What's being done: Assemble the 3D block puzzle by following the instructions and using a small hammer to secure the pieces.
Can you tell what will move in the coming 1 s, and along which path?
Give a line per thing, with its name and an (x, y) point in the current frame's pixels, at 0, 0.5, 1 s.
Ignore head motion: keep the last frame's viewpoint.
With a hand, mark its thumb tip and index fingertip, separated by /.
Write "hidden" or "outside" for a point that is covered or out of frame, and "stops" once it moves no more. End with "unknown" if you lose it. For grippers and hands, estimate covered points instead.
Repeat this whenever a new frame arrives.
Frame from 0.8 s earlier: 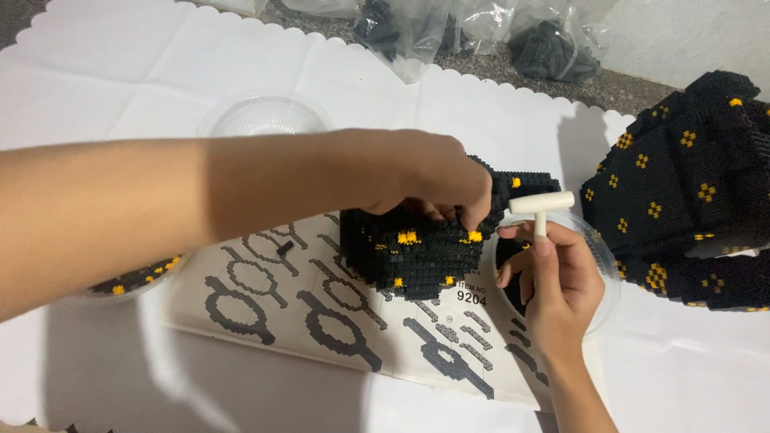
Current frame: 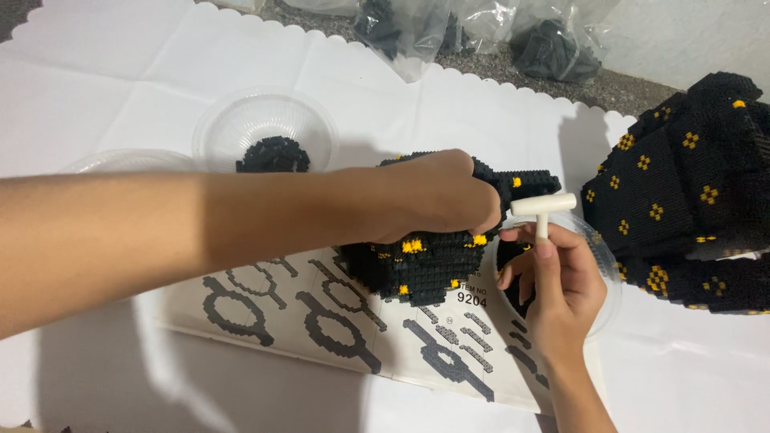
left hand: (468, 224)/(462, 207) (475, 227)/(461, 184) (445, 212)/(462, 218)

